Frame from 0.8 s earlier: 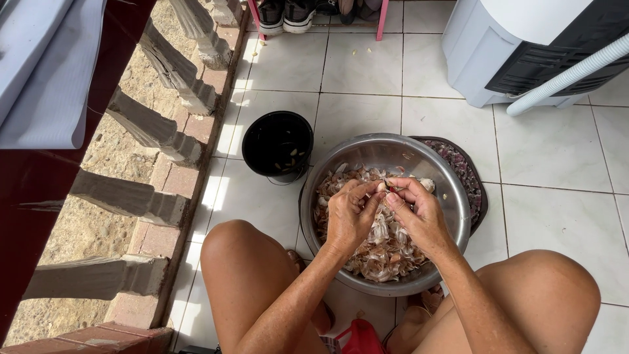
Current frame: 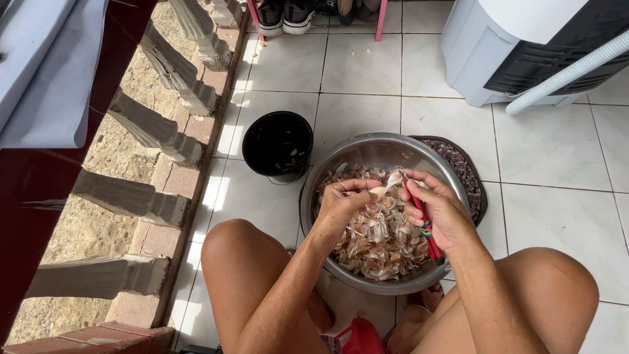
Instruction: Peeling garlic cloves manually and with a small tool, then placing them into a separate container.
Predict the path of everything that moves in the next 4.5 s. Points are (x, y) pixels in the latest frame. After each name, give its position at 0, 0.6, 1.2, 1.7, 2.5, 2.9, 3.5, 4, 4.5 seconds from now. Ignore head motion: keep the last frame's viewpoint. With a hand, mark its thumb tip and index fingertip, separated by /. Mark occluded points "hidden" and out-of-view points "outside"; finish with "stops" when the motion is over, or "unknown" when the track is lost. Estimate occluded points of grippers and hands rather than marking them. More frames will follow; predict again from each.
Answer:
small red-handled knife: (424, 218) (413, 226) (413, 233) (409, 222) (406, 223) (412, 231) (419, 223) (415, 207) (412, 193)
pale garlic clove: (379, 191) (379, 187) (372, 187) (372, 179) (373, 176) (374, 178) (380, 181) (380, 185) hidden
left hand: (377, 198)/(376, 186) (376, 195)/(373, 182) (366, 192)/(370, 183) (366, 187)/(368, 178) (372, 183)/(372, 178) (373, 189)/(369, 182) (381, 193)/(377, 182) (379, 187)/(380, 174) (336, 178)/(338, 162)
right hand: (411, 182)/(402, 173) (402, 189)/(392, 184) (398, 186)/(396, 191) (395, 186)/(384, 177) (395, 190)/(381, 180) (389, 195)/(381, 181) (399, 192)/(392, 176) (413, 182)/(408, 173) (392, 191)/(396, 193)

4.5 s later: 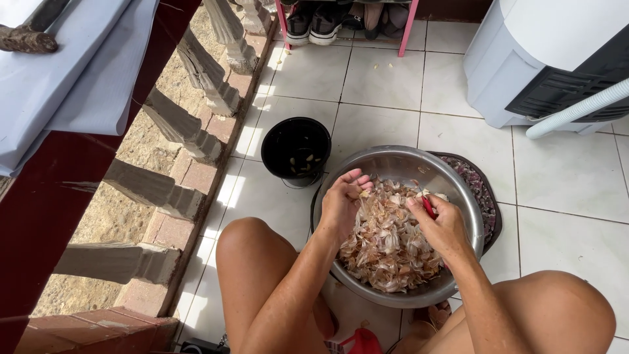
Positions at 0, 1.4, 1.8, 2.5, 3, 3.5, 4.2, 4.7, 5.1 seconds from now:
small red-handled knife: (429, 207) (449, 226) (417, 235) (415, 220) (405, 211) (427, 243) stops
tan-skinned garlic clove: hidden (454, 188) (393, 198) (393, 203) (393, 204) (398, 206) (394, 197) (388, 190) (387, 190)
left hand: (354, 186)/(356, 171) (370, 183)/(368, 174) (406, 202)/(401, 197) (398, 210)/(396, 200) (396, 210)/(394, 200) (400, 208)/(396, 202) (394, 205)/(389, 195) (390, 199)/(386, 192) (389, 198)/(384, 192)
right hand: (409, 204)/(413, 206) (455, 187)/(449, 184) (401, 209)/(402, 200) (400, 218)/(397, 195) (400, 211)/(397, 200) (410, 209)/(402, 202) (409, 205)/(404, 192) (406, 205)/(398, 193) (407, 205)/(397, 194)

